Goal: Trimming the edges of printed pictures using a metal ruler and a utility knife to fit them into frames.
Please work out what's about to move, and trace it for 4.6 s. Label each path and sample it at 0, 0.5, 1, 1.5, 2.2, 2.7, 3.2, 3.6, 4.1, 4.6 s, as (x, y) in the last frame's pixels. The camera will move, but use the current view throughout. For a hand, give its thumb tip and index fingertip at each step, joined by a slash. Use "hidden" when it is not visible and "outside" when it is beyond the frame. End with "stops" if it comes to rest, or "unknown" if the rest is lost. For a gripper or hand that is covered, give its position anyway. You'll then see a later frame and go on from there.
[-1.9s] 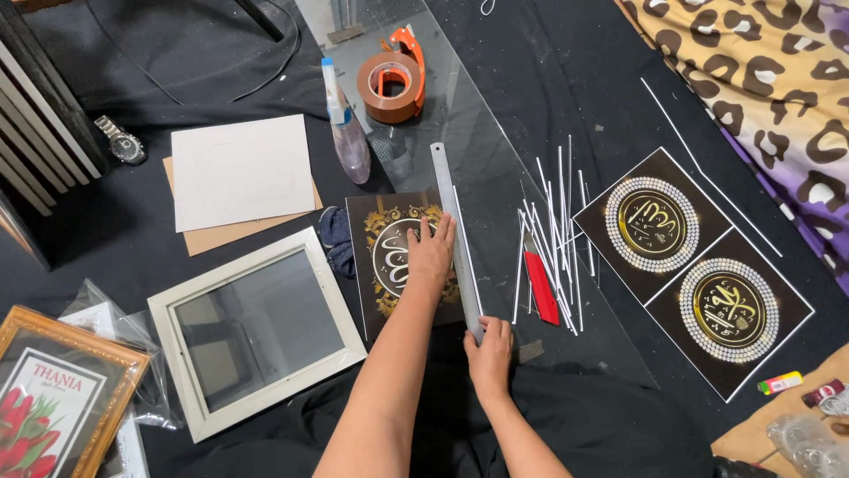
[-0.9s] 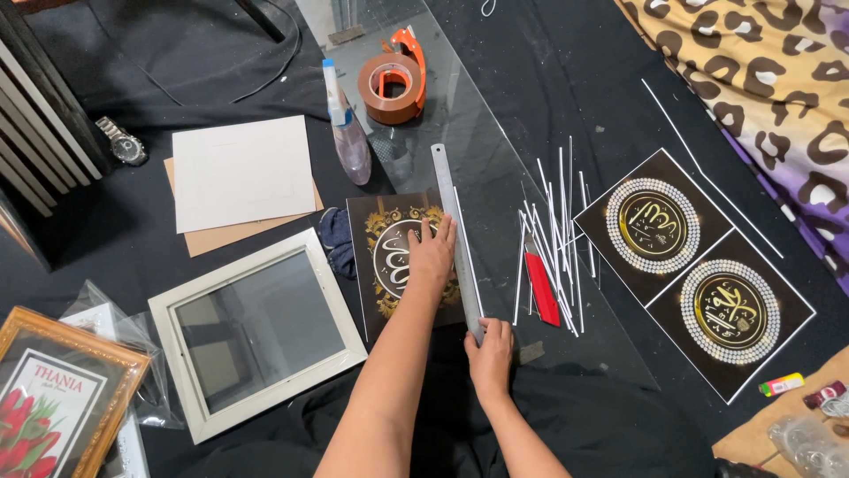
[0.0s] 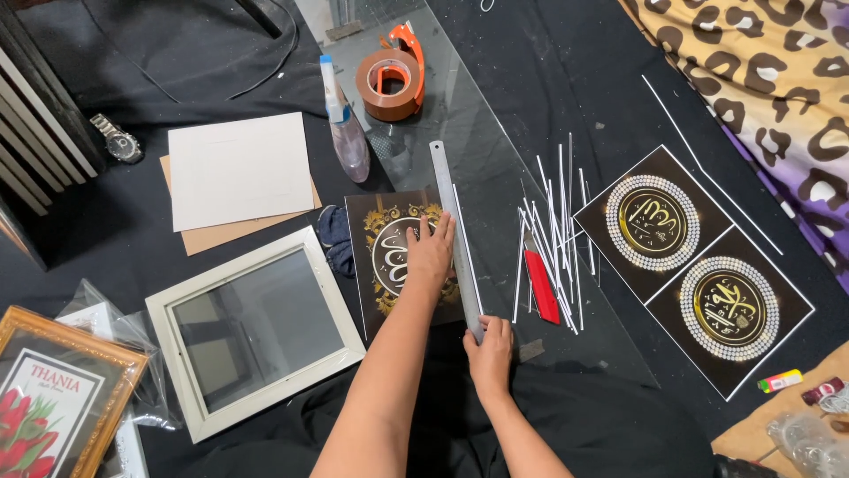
red utility knife: (540, 281) (540, 281) (540, 281) (540, 281) (540, 281) (538, 263) (469, 211) (463, 208) (464, 231) (472, 264)
left hand: (454, 276)/(452, 217) (455, 275)/(452, 218) (458, 278)/(453, 218) (462, 275)/(453, 218) (462, 276)/(452, 221) (460, 272)/(454, 222) (450, 244)/(453, 219) (443, 239)/(452, 218) stops
right hand: (471, 333)/(481, 321) (471, 332)/(481, 322) (471, 332)/(481, 321) (471, 332)/(480, 322) (499, 304)/(512, 298) (530, 271)/(540, 265) (467, 220)/(470, 200) (464, 230)/(463, 200) (466, 258)/(466, 224) (474, 290)/(472, 256)

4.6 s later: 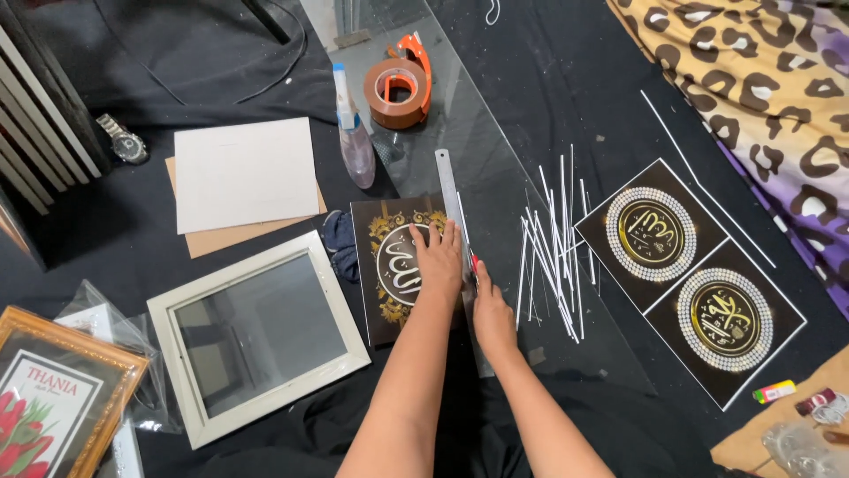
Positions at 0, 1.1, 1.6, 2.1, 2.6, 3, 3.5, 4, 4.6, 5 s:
red utility knife: (478, 274) (468, 220) (473, 252) (482, 296) (492, 337) (495, 354) (494, 282) (469, 214) (465, 211) (471, 240)
left hand: (450, 254)/(458, 229) (458, 250)/(458, 229) (454, 250)/(457, 230) (454, 255)/(459, 229) (469, 289)/(460, 227) (468, 289)/(460, 227) (455, 258)/(459, 231) (452, 248)/(458, 228) stops
right hand: (479, 299)/(478, 265) (469, 245)/(467, 212) (474, 283)/(475, 246) (484, 323)/(483, 289) (493, 367)/(495, 329) (500, 387)/(500, 347) (491, 301)/(496, 270) (472, 228)/(471, 202) (469, 231)/(467, 205) (473, 263)/(474, 231)

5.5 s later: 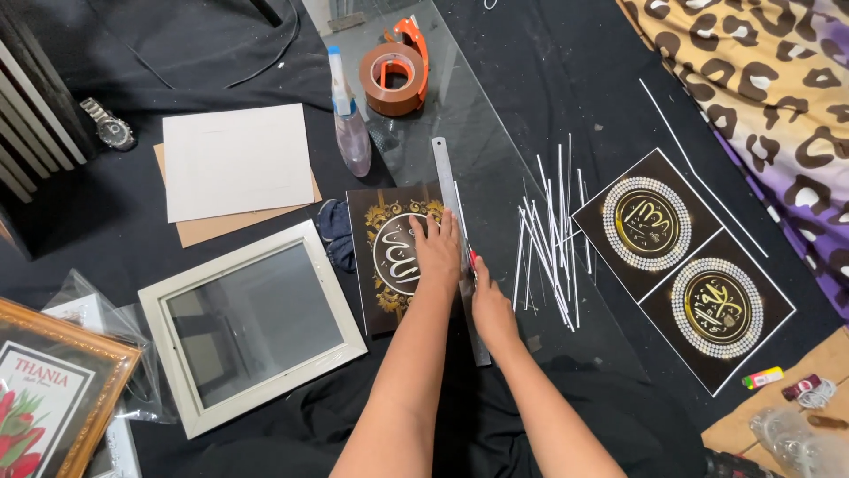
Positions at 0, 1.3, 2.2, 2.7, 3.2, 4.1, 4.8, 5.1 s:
red utility knife: (476, 267) (497, 352) (465, 203) (470, 235) (479, 280) (492, 342) (492, 257) (471, 205)
left hand: (450, 243)/(455, 219) (458, 268)/(457, 217) (448, 241)/(454, 218) (451, 240)/(455, 219) (452, 248)/(454, 220) (457, 269)/(456, 217) (451, 251)/(455, 221) (450, 244)/(455, 220)
right hand: (479, 294)/(477, 261) (502, 378)/(502, 344) (467, 220)/(465, 194) (473, 259)/(471, 229) (481, 309)/(481, 277) (496, 373)/(498, 336) (487, 275)/(490, 246) (472, 218)/(471, 194)

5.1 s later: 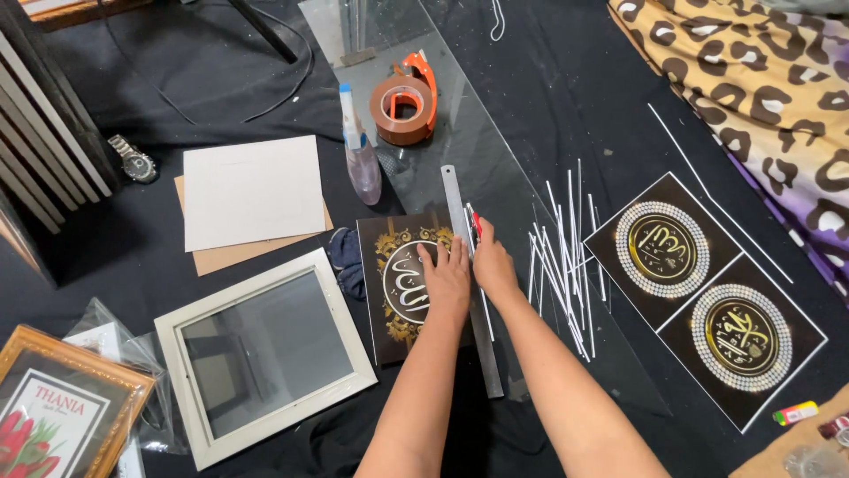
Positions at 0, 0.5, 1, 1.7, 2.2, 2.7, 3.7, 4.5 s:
black and gold calligraphy print: (418, 285) (418, 284) (416, 285) (416, 285) (417, 286) (417, 287) (430, 292) (493, 317)
metal ruler: (471, 278) (470, 276) (470, 275) (470, 275) (470, 278) (470, 278) (511, 281) (503, 282)
red utility knife: (480, 231) (476, 243) (485, 290) (500, 351) (522, 316) (525, 303) (544, 329) (544, 329)
left hand: (460, 270)/(464, 246) (462, 268)/(464, 244) (460, 268)/(464, 245) (465, 290)/(466, 244) (464, 283)/(466, 244) (462, 273)/(465, 248) (388, 319)/(368, 302) (361, 477)/(339, 462)
right hand: (482, 244)/(480, 220) (481, 266)/(476, 236) (491, 319)/(487, 287) (502, 379)/(505, 344) (509, 339)/(527, 316) (521, 324)/(535, 298) (507, 364)/(528, 333) (571, 313)/(577, 303)

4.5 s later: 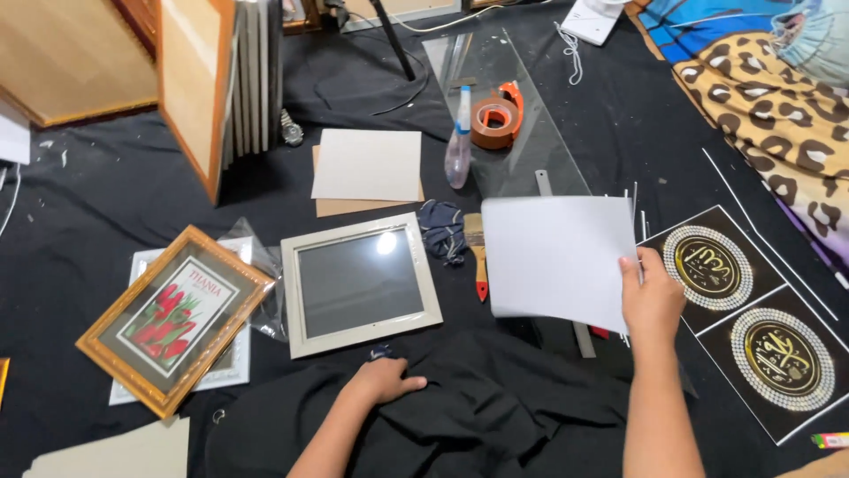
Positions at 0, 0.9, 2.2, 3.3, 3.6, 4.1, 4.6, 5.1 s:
black and gold calligraphy print: (560, 260) (365, 276) (353, 282) (355, 281) (356, 280) (358, 281) (379, 274) (413, 291)
left hand: (428, 379)/(405, 374) (296, 320)/(295, 312) (374, 360)/(349, 329) (375, 360)/(343, 333) (375, 362)/(343, 334) (375, 337)/(364, 297) (322, 300)/(323, 299) (368, 313)/(367, 314)
right hand: (626, 259)/(631, 253) (415, 256)/(420, 254) (407, 274)/(415, 253) (431, 289)/(434, 279) (434, 309)/(439, 300) (414, 305)/(423, 306) (458, 271)/(457, 270) (467, 308)/(463, 288)

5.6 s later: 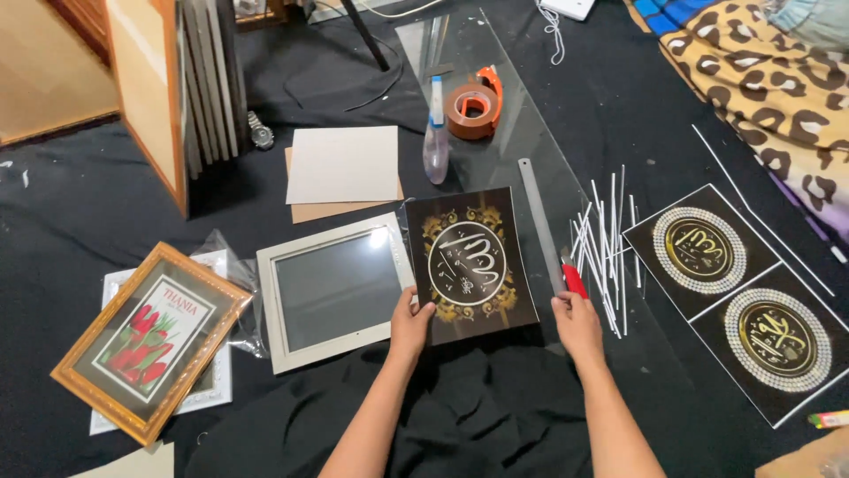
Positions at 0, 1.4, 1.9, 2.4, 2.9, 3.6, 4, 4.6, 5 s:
black and gold calligraphy print: (468, 266) (465, 242) stops
metal ruler: (549, 251) (508, 234) (507, 239) stops
left hand: (434, 304)/(428, 290) (501, 250)/(497, 212) (500, 244)/(502, 205) (506, 247)/(504, 205) stops
right hand: (554, 299)/(559, 297) (524, 295)/(536, 284) (524, 301)/(531, 276) (523, 303)/(531, 278) (524, 305)/(530, 279) (525, 305)/(530, 280) (523, 309)/(535, 293) (524, 310)/(534, 300) (524, 310)/(534, 301)

